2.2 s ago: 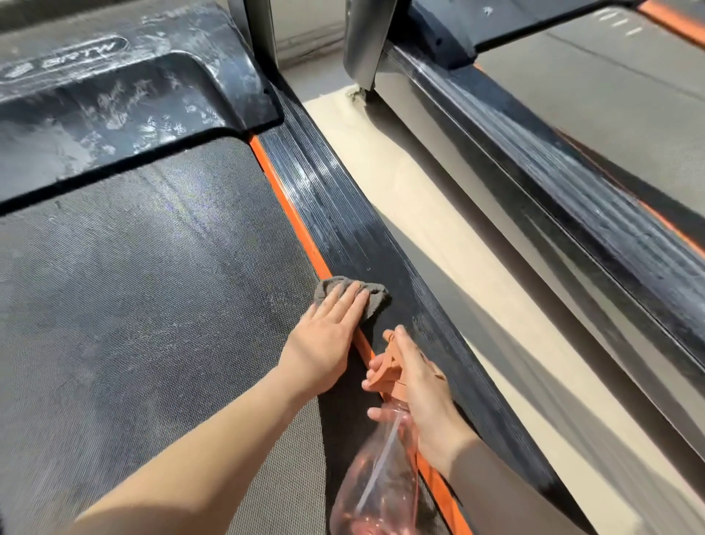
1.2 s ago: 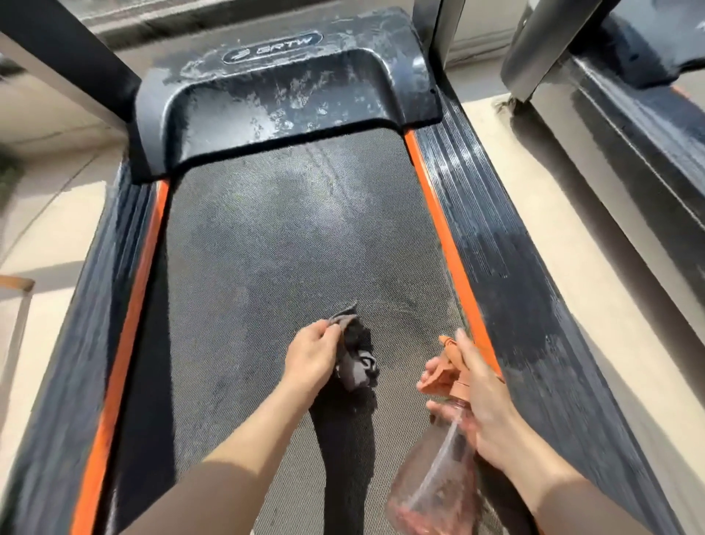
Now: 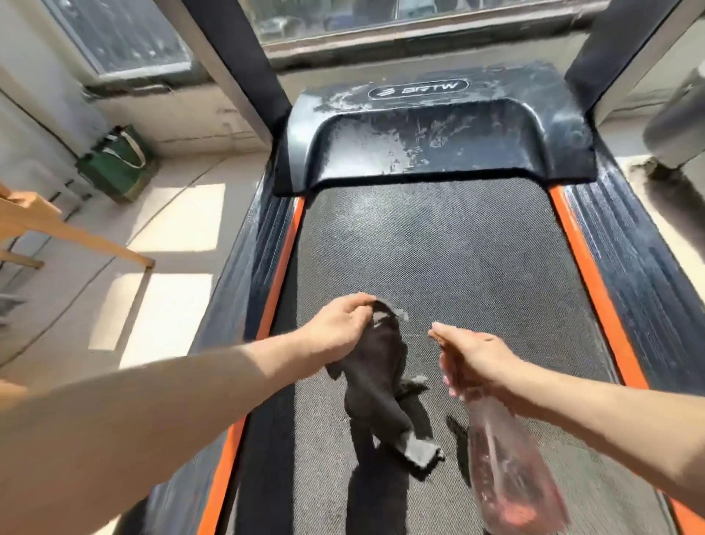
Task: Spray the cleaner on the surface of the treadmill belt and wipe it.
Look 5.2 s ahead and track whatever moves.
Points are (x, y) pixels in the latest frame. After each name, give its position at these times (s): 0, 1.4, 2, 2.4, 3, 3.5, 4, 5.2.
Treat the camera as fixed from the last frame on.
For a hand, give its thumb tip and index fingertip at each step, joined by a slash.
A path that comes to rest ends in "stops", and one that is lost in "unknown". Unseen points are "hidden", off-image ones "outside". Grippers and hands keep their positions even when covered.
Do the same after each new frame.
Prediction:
grey cleaning cloth: (380, 386) (354, 324) (516, 396) (408, 310) (436, 388) (494, 386) (549, 440) (579, 505)
clear pink spray bottle with orange trigger: (501, 447) (435, 448) (528, 508) (528, 515) outside outside outside outside
left hand: (366, 307)/(386, 310) (360, 332)/(356, 300) (506, 429)/(538, 401) (423, 325)/(420, 290) (440, 433)/(471, 401) (519, 424)/(531, 381) (564, 521)/(579, 475) outside
right hand: (426, 324)/(430, 347) (475, 347)/(448, 374) (600, 409)/(559, 434) (612, 429)/(568, 449) (568, 462)/(631, 514) (594, 463)/(642, 492) (614, 469)/(650, 465) (615, 487)/(644, 494)

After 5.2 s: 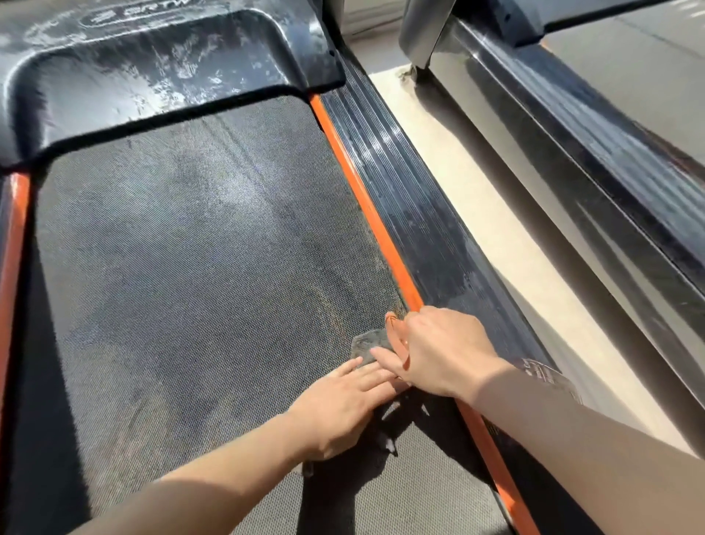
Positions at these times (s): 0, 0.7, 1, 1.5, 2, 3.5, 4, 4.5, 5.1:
grey cleaning cloth: (369, 370) (375, 335) (374, 375) (353, 375) (363, 405) (301, 401) (337, 388) (291, 306) (327, 322)
clear pink spray bottle with orange trigger: (501, 375) (497, 410) (493, 436) (430, 433) (418, 503) (352, 463) (374, 470) stops
left hand: (373, 408)/(407, 377) (392, 389)/(400, 345) (384, 411)/(391, 367) (362, 410)/(362, 361) (328, 381)/(334, 390) (304, 366)/(298, 357) (347, 365)/(358, 339) (277, 297)/(282, 280) (316, 313)/(321, 300)
right hand: (367, 342)/(399, 337) (384, 340)/(430, 346) (375, 339)/(420, 355) (424, 311)/(402, 338) (416, 365)/(406, 386) (298, 487)/(319, 397) (355, 364)/(342, 317) (301, 284)/(295, 266) (347, 292)/(341, 289)

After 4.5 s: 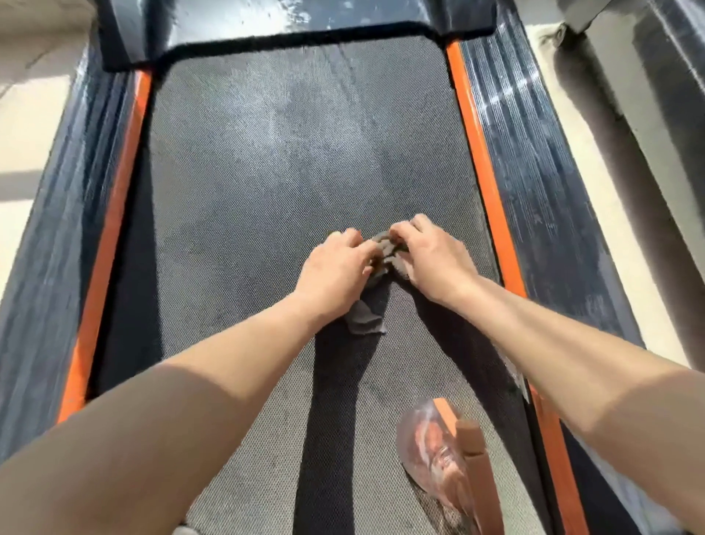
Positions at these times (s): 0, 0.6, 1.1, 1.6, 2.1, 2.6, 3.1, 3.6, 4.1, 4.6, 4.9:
grey cleaning cloth: (380, 276) (415, 303) (448, 341) (436, 281) (570, 290) (590, 345) (566, 269) (596, 457) (535, 331) (368, 386) (356, 359)
clear pink spray bottle with orange trigger: (443, 454) (443, 454) (443, 454) (443, 454) (443, 454) (443, 454) (443, 454) (443, 454) (469, 491) (257, 374) (160, 379)
left hand: (370, 263)/(377, 247) (408, 292)/(412, 278) (451, 326)/(468, 312) (433, 316)/(468, 292) (537, 282)/(566, 257) (555, 378)/(570, 375) (514, 290)/(530, 279) (501, 384)/(548, 402) outside/(492, 427) (317, 456)/(319, 365) (187, 452)/(176, 382)
right hand: (396, 256)/(393, 235) (447, 279)/(438, 273) (492, 341)/(491, 340) (484, 304)/(478, 299) (630, 288)/(619, 285) (587, 383)/(571, 348) (529, 310)/(539, 270) outside/(565, 492) (520, 365)/(512, 322) (347, 435)/(330, 401) (333, 404)/(342, 360)

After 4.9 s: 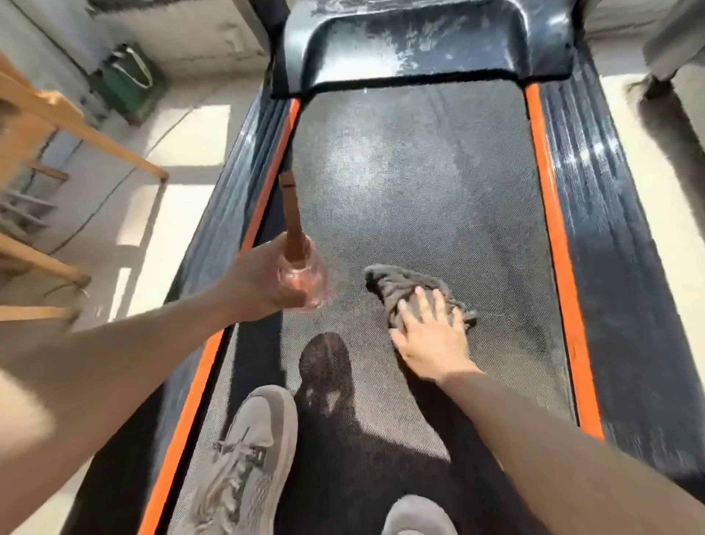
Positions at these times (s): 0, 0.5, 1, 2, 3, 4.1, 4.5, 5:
grey cleaning cloth: (416, 300) (298, 333) (336, 281) (379, 369) (462, 310) (453, 360) (336, 345) (471, 369)
clear pink spray bottle with orange trigger: (300, 263) (258, 271) (237, 281) (236, 290) stops
left hand: (313, 301)/(313, 259) (262, 278)/(269, 256) (246, 305)/(242, 278) (391, 329)/(406, 297) (468, 334)/(472, 295) (420, 378)/(434, 349) (320, 349)/(311, 339) (434, 377)/(442, 363)
right hand: (395, 327)/(405, 303) (296, 367)/(289, 341) (312, 316)/(319, 293) (397, 362)/(401, 326) (462, 349)/(482, 311) (439, 382)/(471, 351) (293, 390)/(318, 352) (453, 381)/(482, 357)

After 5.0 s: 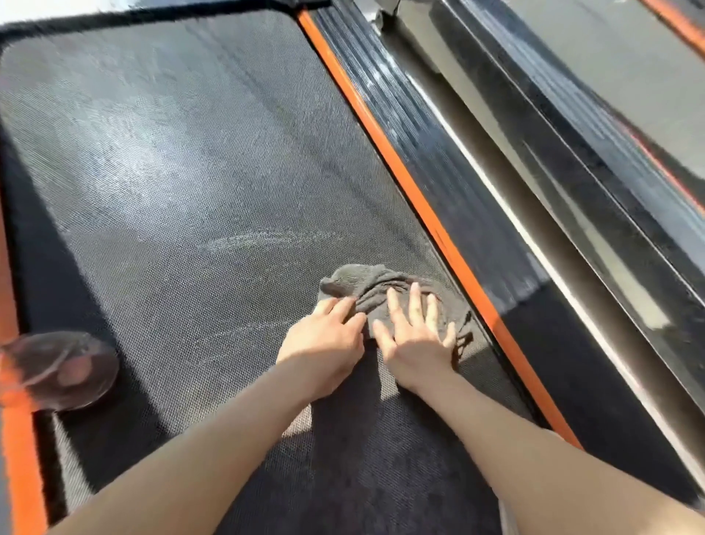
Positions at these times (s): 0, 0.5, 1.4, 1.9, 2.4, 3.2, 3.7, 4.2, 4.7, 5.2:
grey cleaning cloth: (388, 302) (328, 342) (382, 320) (331, 294) (226, 403) (298, 350) (357, 312) (373, 306) (415, 295) (415, 289)
left hand: (364, 328)/(361, 311) (283, 366)/(288, 361) (313, 263)/(312, 281) (317, 322)/(331, 283) (187, 467)/(206, 405) (281, 369)/(293, 324) (334, 323)/(353, 294) (359, 311)/(375, 283) (410, 313)/(402, 290) (394, 300)/(397, 274)
right hand: (376, 322)/(389, 288) (339, 378)/(328, 340) (409, 282)/(407, 291) (323, 321)/(338, 272) (201, 473)/(221, 387) (278, 402)/(298, 343) (360, 342)/(370, 299) (382, 325)/(383, 283) (445, 299)/(427, 288) (433, 262)/(428, 263)

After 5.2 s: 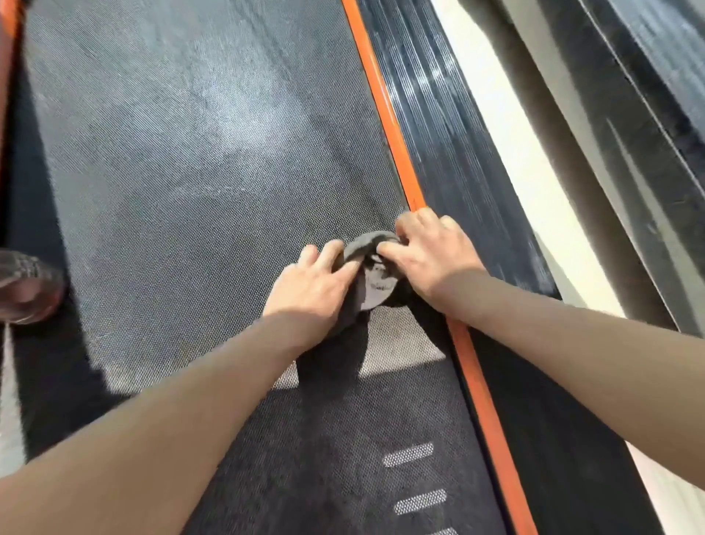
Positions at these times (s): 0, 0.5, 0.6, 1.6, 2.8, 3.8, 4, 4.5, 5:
grey cleaning cloth: (372, 276) (373, 388) (361, 362) (308, 301) (273, 451) (61, 282) (163, 400) (152, 453) (107, 400)
left hand: (343, 284)/(358, 255) (345, 420)/(360, 399) (334, 377)/(354, 358) (284, 296)/(290, 284) (258, 499)/(263, 468) outside (65, 461)/(86, 456) (80, 468)/(90, 428) (35, 424)/(52, 369)
right hand: (396, 247)/(396, 248) (397, 393)/(393, 380) (399, 343)/(388, 331) (333, 270)/(328, 260) (335, 446)/(316, 435) (190, 208)/(165, 219) (274, 399)/(257, 396) (214, 405)/(216, 346) (90, 456)/(103, 394)

